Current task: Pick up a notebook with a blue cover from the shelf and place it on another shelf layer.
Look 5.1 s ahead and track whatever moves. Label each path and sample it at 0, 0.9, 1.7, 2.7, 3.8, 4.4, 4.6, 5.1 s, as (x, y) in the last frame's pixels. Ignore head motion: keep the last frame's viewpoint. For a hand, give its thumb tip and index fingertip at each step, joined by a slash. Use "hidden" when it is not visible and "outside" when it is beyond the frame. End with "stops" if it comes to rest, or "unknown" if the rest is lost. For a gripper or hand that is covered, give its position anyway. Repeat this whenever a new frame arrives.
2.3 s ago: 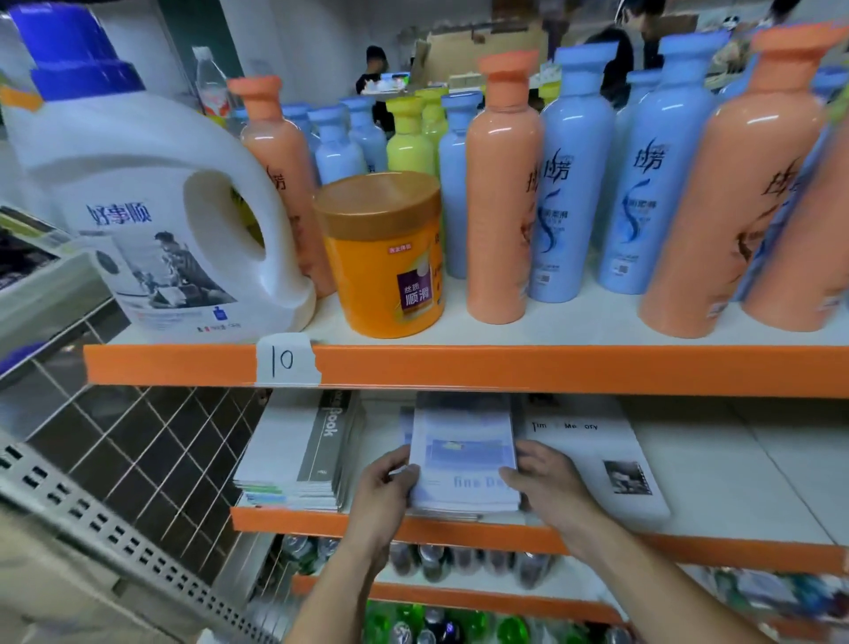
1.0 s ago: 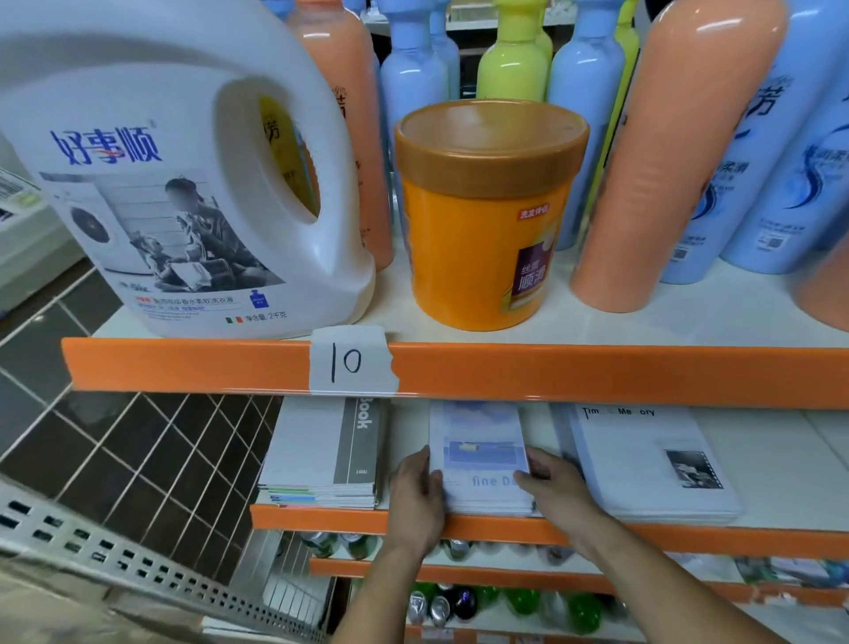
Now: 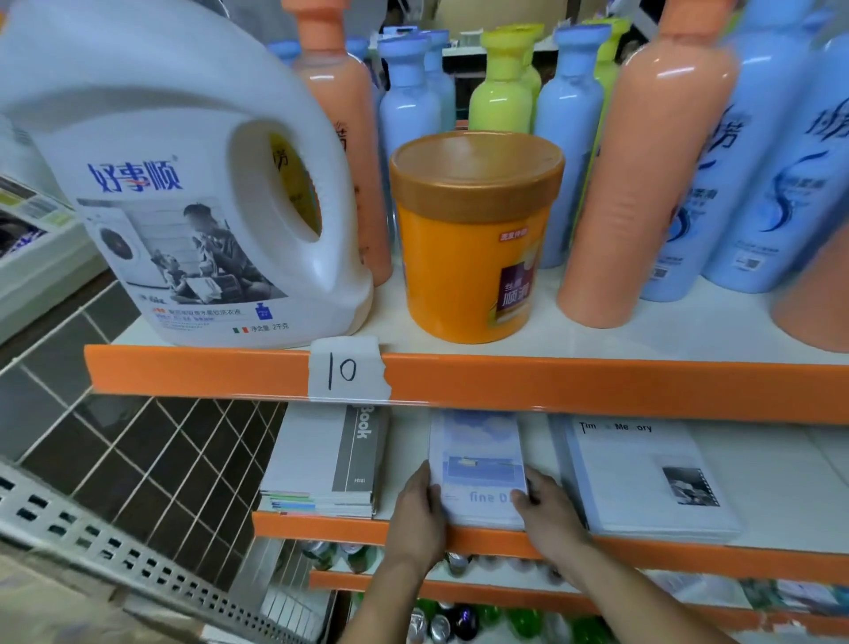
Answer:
left hand: (436, 481)/(452, 466) (525, 557)/(501, 488) outside/(625, 610) outside outside outside outside outside
right hand: (516, 488)/(505, 465) (638, 552)/(623, 468) outside/(755, 609) outside outside outside outside outside

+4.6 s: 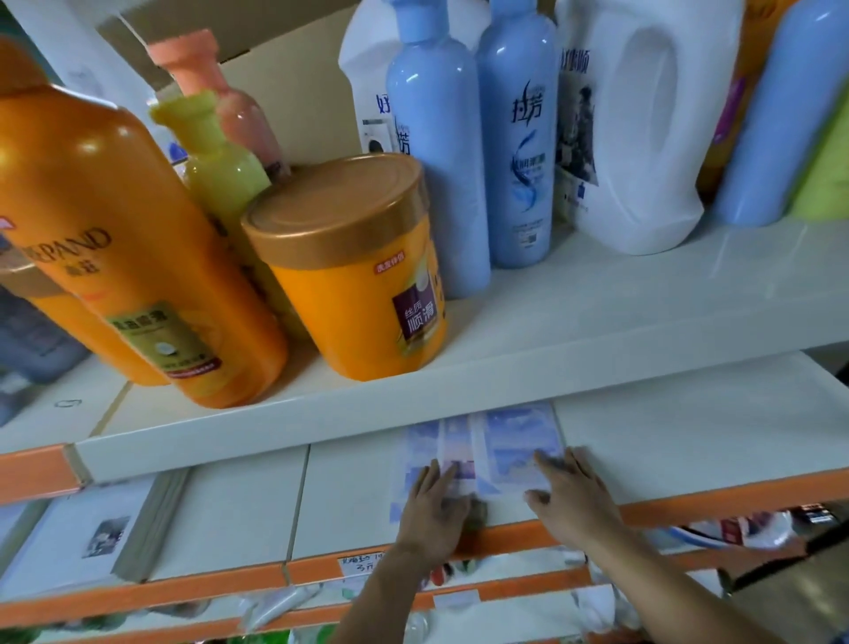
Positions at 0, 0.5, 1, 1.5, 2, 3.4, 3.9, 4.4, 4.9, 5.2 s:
blue-cover notebook: (511, 447) (482, 454) (474, 461) (431, 469) (267, 518) (27, 547) outside outside outside outside
left hand: (465, 494)/(455, 461) (448, 485)/(451, 483) (441, 476)/(434, 471) (371, 476)/(388, 477) (181, 559)/(194, 543) outside outside outside outside outside
right hand: (526, 483)/(539, 442) (485, 506)/(494, 462) (516, 468)/(527, 463) (463, 467)/(462, 476) (274, 515)/(310, 507) (15, 552)/(8, 540) outside outside outside outside

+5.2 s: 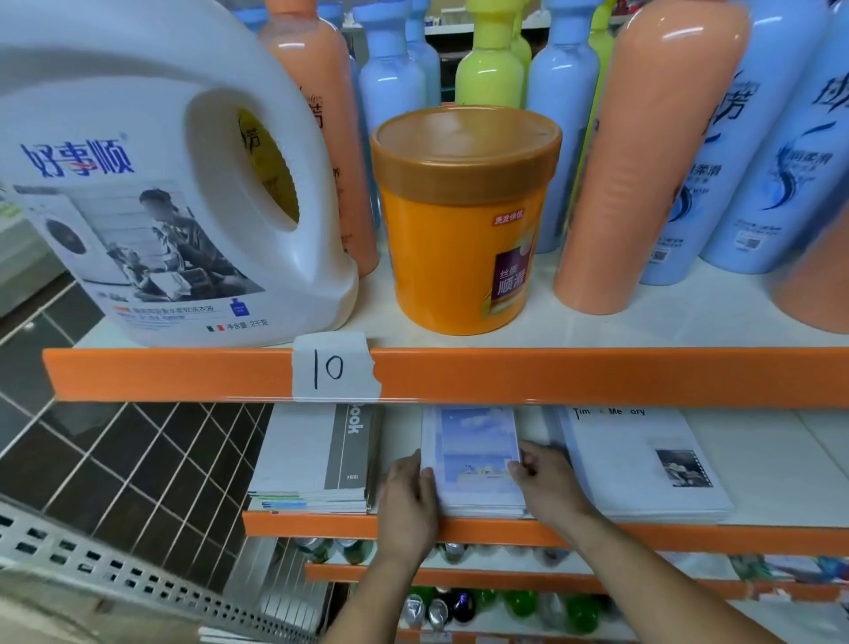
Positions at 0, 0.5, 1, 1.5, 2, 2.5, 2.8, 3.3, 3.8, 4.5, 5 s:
left hand: (428, 465)/(434, 456) (427, 470)/(426, 453) (425, 470)/(420, 452) (426, 468)/(422, 452) (455, 474)/(444, 438) (578, 477)/(557, 421) (772, 526)/(729, 458) outside outside/(835, 457) outside outside
right hand: (511, 460)/(498, 465) (512, 462)/(535, 479) (512, 465)/(532, 480) (514, 464)/(533, 476) (536, 464)/(547, 438) (674, 493)/(666, 421) outside/(832, 475) outside outside outside outside

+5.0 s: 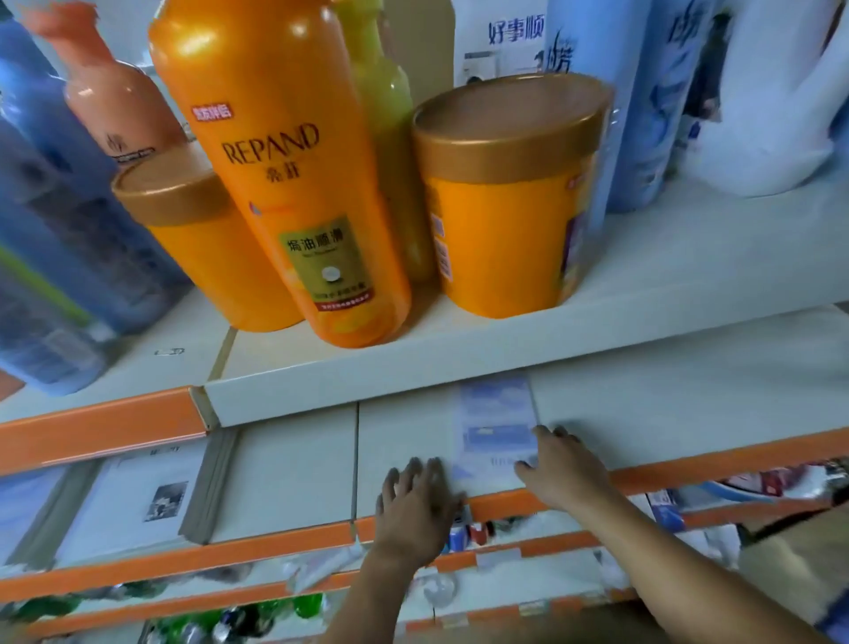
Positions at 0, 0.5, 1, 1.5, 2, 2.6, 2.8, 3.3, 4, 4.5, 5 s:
blue-cover notebook: (496, 430) (501, 429) (543, 424) (536, 423) (503, 429) (503, 445) (503, 443) (491, 439) (236, 490) (172, 499) (93, 506)
left hand: (458, 489)/(433, 456) (471, 520)/(457, 467) (472, 520)/(466, 471) (473, 521)/(468, 470) (482, 469)/(470, 450) (457, 473)/(457, 464) (422, 491)/(413, 457) (389, 493)/(385, 467) (122, 582)/(130, 534) (45, 631)/(41, 577) outside
right hand: (517, 461)/(537, 436) (534, 462)/(547, 459) (598, 456)/(592, 451) (555, 450)/(591, 431) (522, 463)/(551, 449) (537, 456)/(539, 445) (535, 458)/(537, 454) (514, 455)/(523, 433) (244, 536)/(248, 509) (167, 556)/(191, 513) (69, 556)/(100, 518)

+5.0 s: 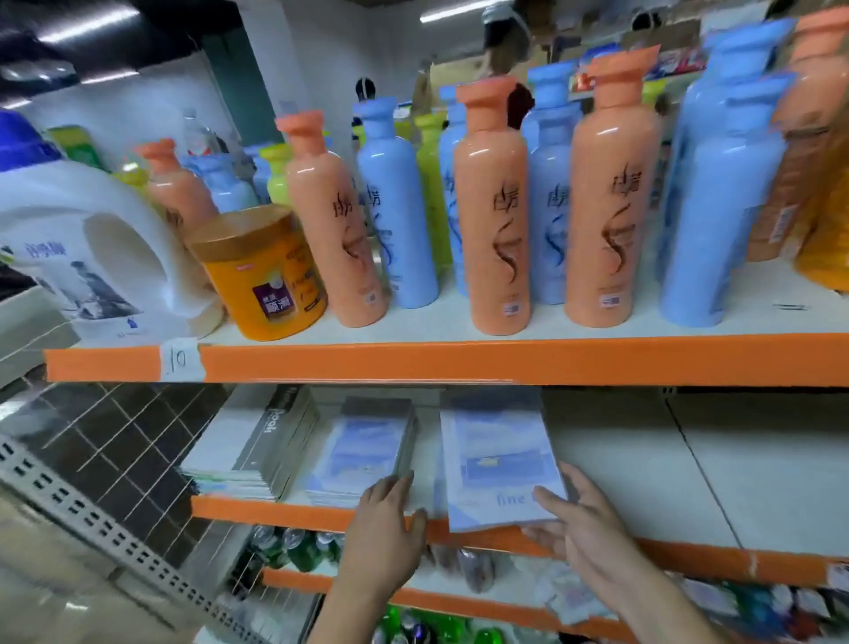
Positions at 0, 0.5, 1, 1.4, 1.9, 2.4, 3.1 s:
blue-cover notebook: (499, 458) (385, 449) (370, 449) (356, 451) (356, 452) (358, 453) (360, 459)
left hand: (420, 502)/(407, 463) (326, 473)/(322, 456) (327, 471)/(315, 479) (310, 473)/(323, 464) (311, 465)/(320, 466) (315, 469)/(321, 475) (321, 478)/(318, 483)
right hand: (528, 495)/(535, 468) (395, 474)/(422, 453) (392, 468)/(402, 455) (371, 466)/(381, 456) (373, 468)/(383, 459) (378, 470)/(386, 463) (381, 470)/(391, 468)

